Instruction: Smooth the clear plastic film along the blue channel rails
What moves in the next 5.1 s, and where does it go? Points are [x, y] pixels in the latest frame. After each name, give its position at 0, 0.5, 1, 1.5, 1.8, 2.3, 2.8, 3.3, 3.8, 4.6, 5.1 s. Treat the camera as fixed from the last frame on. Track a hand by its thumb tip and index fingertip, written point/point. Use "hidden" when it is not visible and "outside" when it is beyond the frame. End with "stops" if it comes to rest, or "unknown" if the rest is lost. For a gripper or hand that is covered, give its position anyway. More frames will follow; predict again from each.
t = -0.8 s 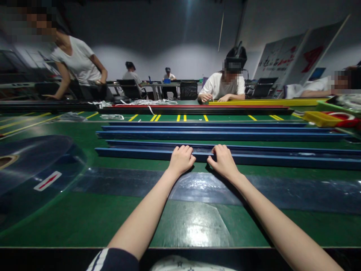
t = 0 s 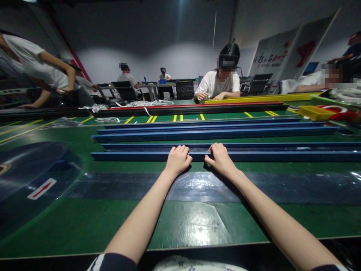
right hand: [207, 155]/[209, 155] [220, 156]/[222, 155] stops

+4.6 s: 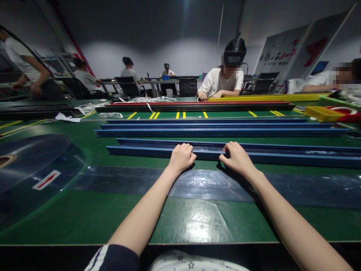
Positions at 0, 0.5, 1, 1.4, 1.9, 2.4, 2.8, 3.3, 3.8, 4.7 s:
left hand: [191, 153]/[191, 154] [191, 153]/[191, 155] [191, 153]/[191, 154] [192, 152]/[193, 151] [192, 151]/[193, 150] [192, 151]/[192, 151] [182, 151]/[179, 151] [171, 152]/[168, 150] stops
right hand: [223, 155]/[225, 154] [222, 155]/[225, 154] [223, 155]/[225, 154] [222, 155]/[225, 154] [223, 155]/[224, 154] [222, 155]/[225, 154] [220, 154]/[224, 154] [208, 153]/[211, 153] [202, 151]/[205, 153] [201, 153]/[206, 153]

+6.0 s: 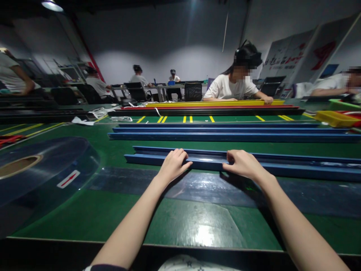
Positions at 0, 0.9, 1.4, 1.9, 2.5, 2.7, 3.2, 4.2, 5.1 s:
left hand: [191, 162]/[187, 161] [188, 162]/[187, 161] [179, 161]/[180, 161] [175, 162]/[174, 160] [174, 162]/[172, 161] [176, 163]/[173, 162] stops
right hand: [225, 163]/[231, 163] [213, 162]/[212, 163] [218, 163]/[218, 163] [218, 164]/[218, 163] [212, 164]/[212, 163] [216, 164]/[215, 164] [222, 167]/[221, 165] [210, 167]/[214, 167] [210, 167]/[214, 167]

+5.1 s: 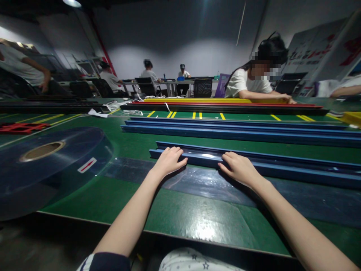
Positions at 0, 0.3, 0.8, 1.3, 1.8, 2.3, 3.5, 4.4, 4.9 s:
left hand: [186, 159]/[182, 158] [186, 159]/[182, 158] [186, 159]/[182, 158] [186, 159]/[182, 158] [186, 159]/[187, 154] [187, 159]/[187, 154] [182, 153]/[179, 153] [177, 149]/[175, 153] [173, 147]/[171, 152]

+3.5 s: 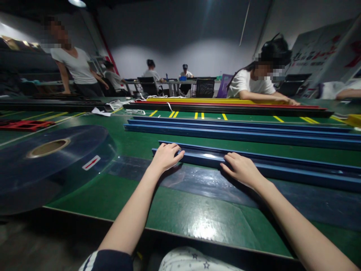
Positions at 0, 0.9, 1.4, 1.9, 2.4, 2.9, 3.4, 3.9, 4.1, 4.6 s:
blue channel rail: [256, 165] [254, 165] [254, 166] [254, 166] [255, 165] [257, 166] [267, 167] [272, 166] [272, 167] [257, 162]
left hand: [184, 152]/[181, 153] [180, 149]/[178, 152] [175, 146]/[173, 151] [171, 144]/[170, 150] [166, 143]/[165, 150] [174, 146]/[172, 151] [198, 152]/[198, 150] [225, 152]/[219, 152] [224, 152]/[218, 152] [192, 144]/[193, 145]
right hand: [222, 164]/[226, 165] [223, 165]/[226, 165] [223, 164]/[226, 165] [223, 165]/[226, 165] [223, 165]/[226, 165] [222, 164]/[225, 163] [233, 152]/[236, 154] [235, 151]/[236, 155] [235, 152]/[236, 155] [241, 150]/[242, 153]

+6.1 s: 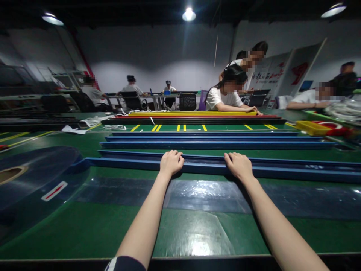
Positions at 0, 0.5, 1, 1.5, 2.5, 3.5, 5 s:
blue channel rail: [220, 166] [215, 162] [206, 158] [201, 153] [200, 147] [197, 144] [197, 144]
blue channel rail: [212, 137] [212, 137] [212, 137] [212, 137] [212, 137] [212, 137] [204, 132]
left hand: [181, 157]/[182, 156] [173, 153]/[176, 152] [163, 150]/[166, 149] [157, 149]/[160, 144] [158, 146]/[162, 142] [170, 138]/[171, 135] [185, 134]/[181, 128]
right hand: [225, 155]/[228, 161] [217, 156]/[219, 156] [208, 155]/[209, 153] [200, 152]/[199, 144] [198, 148]/[198, 142] [201, 133]/[202, 132] [199, 135]/[204, 130]

